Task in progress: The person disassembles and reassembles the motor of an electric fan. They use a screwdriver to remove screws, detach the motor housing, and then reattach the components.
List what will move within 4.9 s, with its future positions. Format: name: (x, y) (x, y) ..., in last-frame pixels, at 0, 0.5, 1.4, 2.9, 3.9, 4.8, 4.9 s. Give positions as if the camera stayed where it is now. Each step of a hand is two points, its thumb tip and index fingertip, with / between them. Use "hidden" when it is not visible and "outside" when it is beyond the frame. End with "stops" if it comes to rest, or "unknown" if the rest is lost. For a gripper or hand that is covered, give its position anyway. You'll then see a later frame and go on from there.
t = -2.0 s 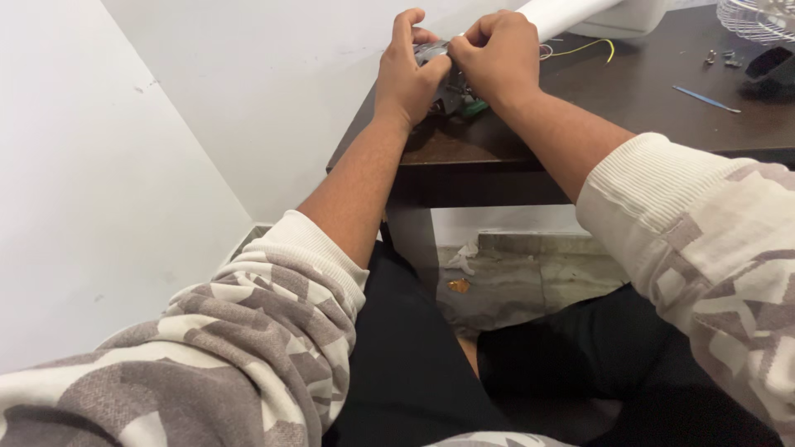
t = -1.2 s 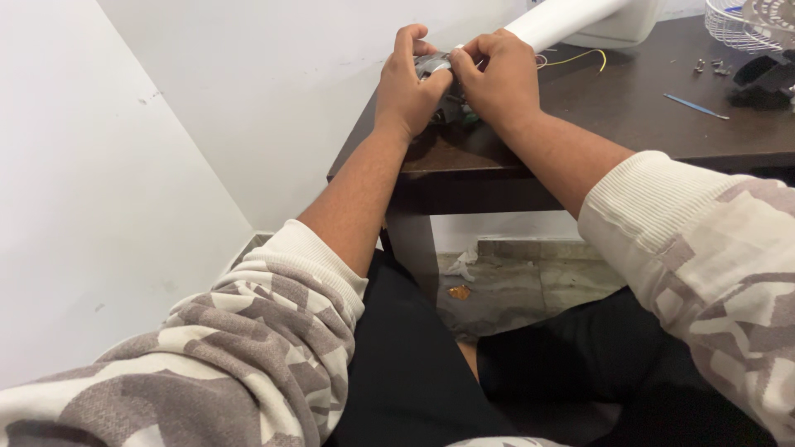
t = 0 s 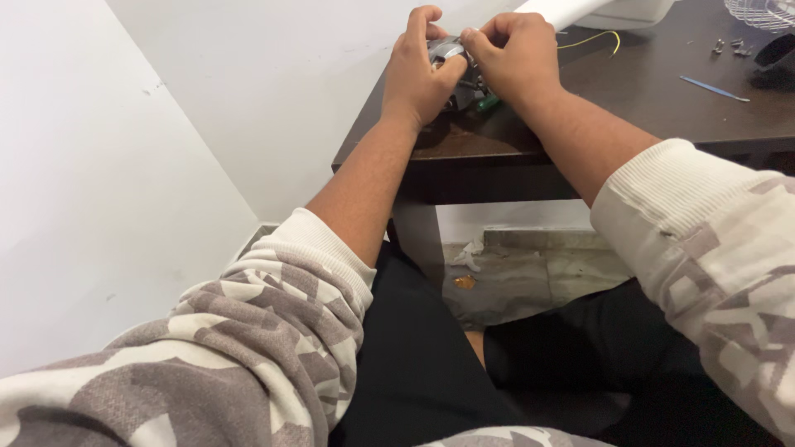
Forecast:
grey metal fan motor: (456, 71) (457, 78) (455, 85) (456, 92) (459, 96) (458, 90) (457, 88)
left hand: (456, 61)/(435, 15) (454, 65)/(435, 18) (437, 44)/(423, 31) (446, 59)/(451, 57) stops
right hand: (468, 36)/(479, 47) (457, 45)/(474, 52) (462, 50)/(473, 59) (460, 73)/(475, 68) (462, 69)/(476, 56) (467, 61)/(470, 55) (469, 58)/(471, 51)

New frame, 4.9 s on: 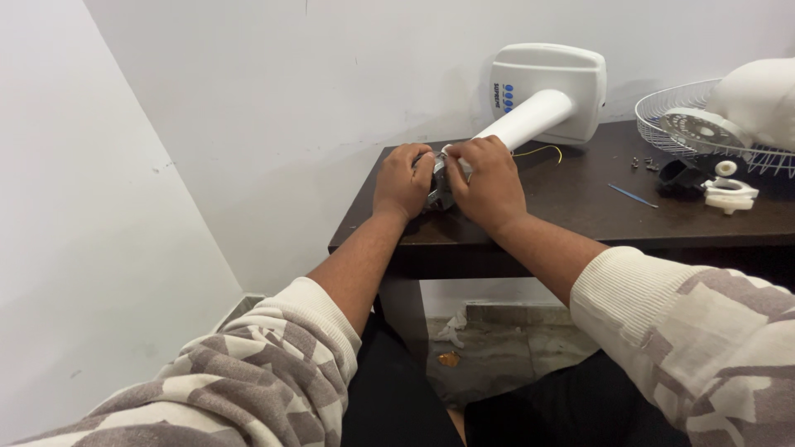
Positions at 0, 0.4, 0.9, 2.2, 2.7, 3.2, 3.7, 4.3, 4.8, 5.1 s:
long metal screw: hidden hidden hidden hidden hidden hidden hidden (450, 161) (487, 138) (582, 143)
left hand: (429, 156)/(429, 154) (428, 155)/(429, 154) (429, 156)/(428, 154) (432, 152)/(430, 149) (423, 145)/(428, 153) (416, 140)/(425, 150) stops
right hand: (449, 161)/(450, 155) (464, 153)/(454, 147) (455, 161)/(447, 158) (452, 154)/(458, 156) (450, 153)/(458, 155) (450, 157)/(455, 154) (450, 157)/(459, 158) (455, 158)/(465, 158) (492, 140)/(499, 145) (582, 144)/(593, 150)

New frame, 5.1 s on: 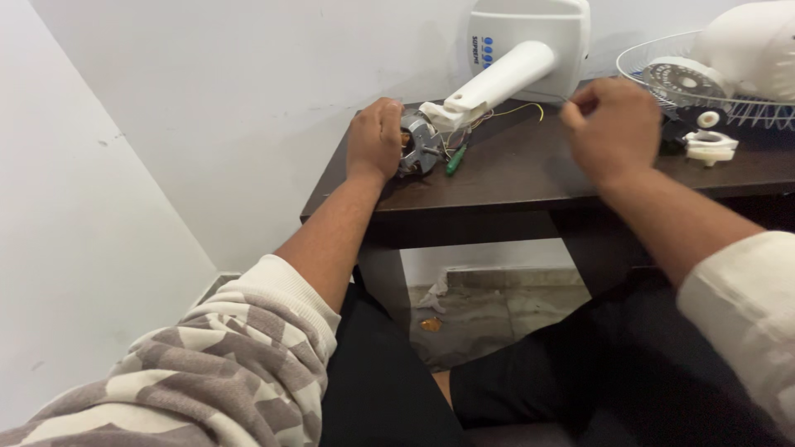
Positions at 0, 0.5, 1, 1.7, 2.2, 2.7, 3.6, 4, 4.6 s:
green screwdriver: (456, 158) (456, 158) (456, 158) (460, 158) (502, 112) (433, 144) (443, 142) stops
long metal screw: (566, 102) hidden hidden (648, 139) stops
right hand: (566, 105)/(577, 111) (620, 146)/(631, 140) (630, 131)/(634, 133) (442, 175)/(457, 155) (521, 110)/(520, 126) (436, 139)/(441, 156) (440, 143)/(447, 155) (441, 143)/(447, 158) (445, 130)/(443, 158)

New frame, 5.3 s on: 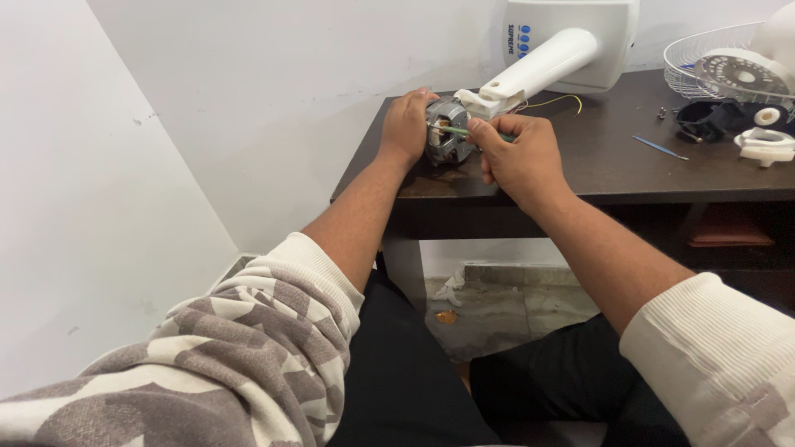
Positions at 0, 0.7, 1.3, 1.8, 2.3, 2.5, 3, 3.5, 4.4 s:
green screwdriver: (467, 132) (463, 128) (465, 132) (464, 129) (466, 132) (470, 129) (475, 118) stops
left hand: (419, 90)/(436, 105) (417, 89)/(436, 102) (417, 90)/(434, 105) (415, 90)/(434, 104) (415, 91)/(432, 105) (415, 91)/(432, 105) (410, 96)/(408, 99) (419, 122)/(414, 113) (441, 128)/(412, 116)
right hand: (470, 122)/(469, 147) (462, 122)/(468, 127) (463, 124)/(474, 136) (468, 119)/(474, 125) (464, 135)/(463, 130) (467, 131)/(459, 126) (479, 112)/(470, 117) (475, 110)/(470, 115) (482, 97)/(471, 115)

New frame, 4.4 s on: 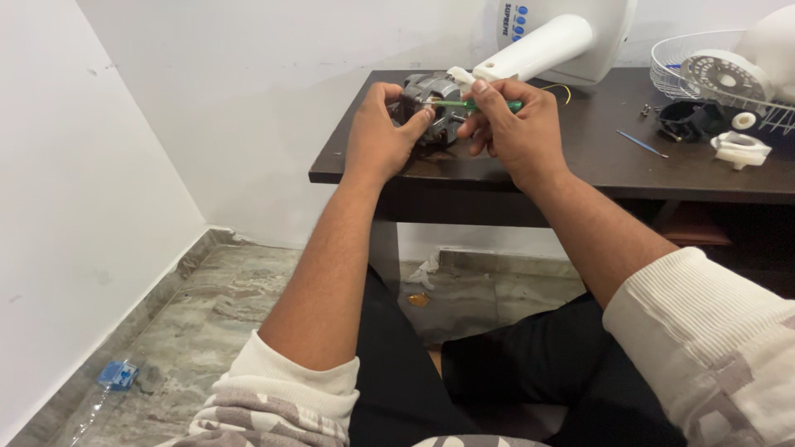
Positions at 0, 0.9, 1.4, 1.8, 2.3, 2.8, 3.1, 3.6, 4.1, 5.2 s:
right hand: (477, 83)/(464, 101) (460, 101)/(461, 103) (456, 100)/(454, 94) (453, 104)/(459, 109) (455, 108)/(463, 112) (457, 106)/(466, 111) (452, 119)/(456, 107) (452, 119)/(454, 106) (455, 117)/(455, 111) (465, 98)/(473, 107)

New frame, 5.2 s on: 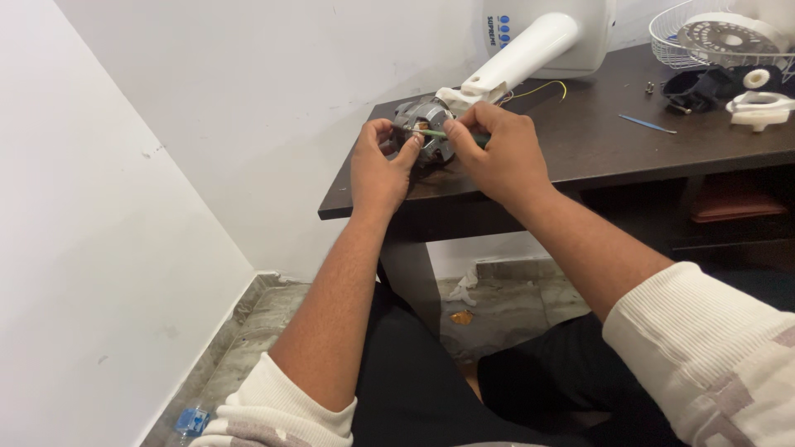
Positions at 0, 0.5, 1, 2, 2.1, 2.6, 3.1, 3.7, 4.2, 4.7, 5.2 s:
green screwdriver: (450, 135) (449, 136) (451, 134) (451, 135) (452, 135) (525, 90) hidden hidden (515, 120) stops
left hand: (419, 138)/(392, 126) (419, 137)/(390, 125) (420, 137)/(389, 124) (420, 137)/(391, 125) (420, 136)/(391, 124) (416, 139)/(381, 107) (409, 136)/(411, 122) (409, 134)/(395, 101) (408, 150)/(399, 122) stops
right hand: (447, 125)/(457, 130) (444, 127)/(451, 129) (439, 140)/(445, 132) (445, 141)/(443, 132) (450, 132)/(448, 123) (518, 89)/(510, 83) (476, 104)/(499, 112) (469, 99)/(473, 102) (415, 128)/(425, 122) (420, 134)/(434, 131) (423, 138)/(432, 128)

